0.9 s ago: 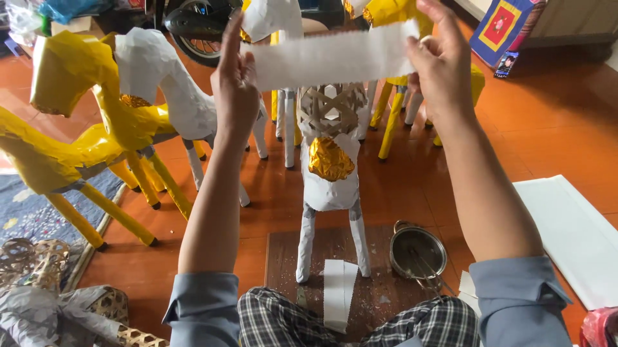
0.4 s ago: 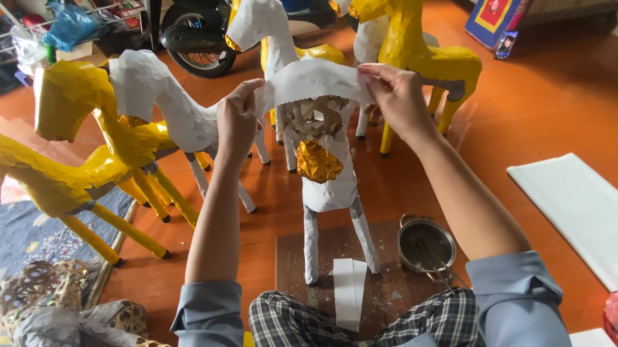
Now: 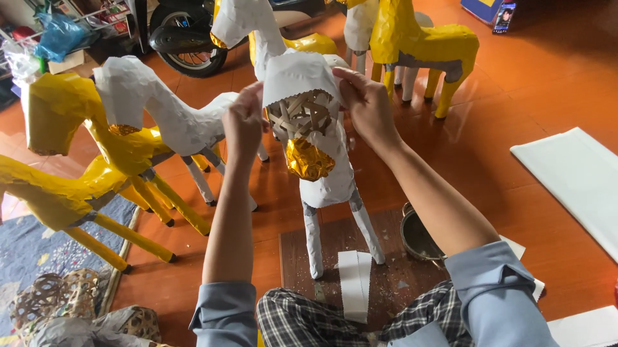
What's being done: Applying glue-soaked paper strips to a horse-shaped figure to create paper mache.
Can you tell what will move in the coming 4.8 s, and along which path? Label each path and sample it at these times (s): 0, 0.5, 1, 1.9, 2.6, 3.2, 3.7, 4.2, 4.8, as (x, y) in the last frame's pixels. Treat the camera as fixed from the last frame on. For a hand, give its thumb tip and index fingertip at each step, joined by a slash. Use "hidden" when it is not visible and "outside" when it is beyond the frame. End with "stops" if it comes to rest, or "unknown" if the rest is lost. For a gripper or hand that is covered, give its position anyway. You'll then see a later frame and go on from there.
white paper strip with serrated edge: (299, 75) (298, 78) (291, 77) (289, 69) stops
white paper strip: (350, 283) (350, 283) (350, 283) (350, 283) (344, 275) (352, 275) (358, 271) (348, 261) (353, 266)
left hand: (260, 98)/(267, 85) (270, 101)/(271, 85) (273, 110)/(279, 98) (299, 253)/(303, 255) (328, 279)/(330, 276) (337, 279)/(340, 282) (354, 283)/(359, 286) (345, 276)/(354, 276) (348, 279)/(353, 280)
right hand: (341, 82)/(332, 72) (338, 84)/(331, 70) (341, 86)/(320, 70) (341, 282)/(341, 273) (344, 299)/(344, 287) (349, 289)/(345, 278) (357, 290)/(355, 271) (349, 293)/(346, 276) (400, 258)/(405, 258)

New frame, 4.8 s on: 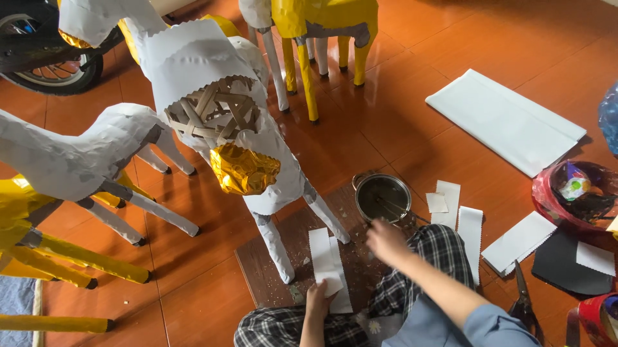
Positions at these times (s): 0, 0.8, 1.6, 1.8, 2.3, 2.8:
thin glue brush: hidden (380, 234) (377, 224) (364, 270) (324, 246) (330, 256)
left hand: (324, 276)/(328, 275) (324, 283)/(325, 285) (312, 282)/(311, 285) (310, 281)/(310, 284) (316, 284)/(316, 289) (318, 288)/(323, 286)
right hand: (369, 241)/(373, 239) (382, 246)/(386, 239) (386, 241)/(371, 241) (368, 261)/(360, 266) (342, 261)/(333, 247) (350, 274)/(339, 258)

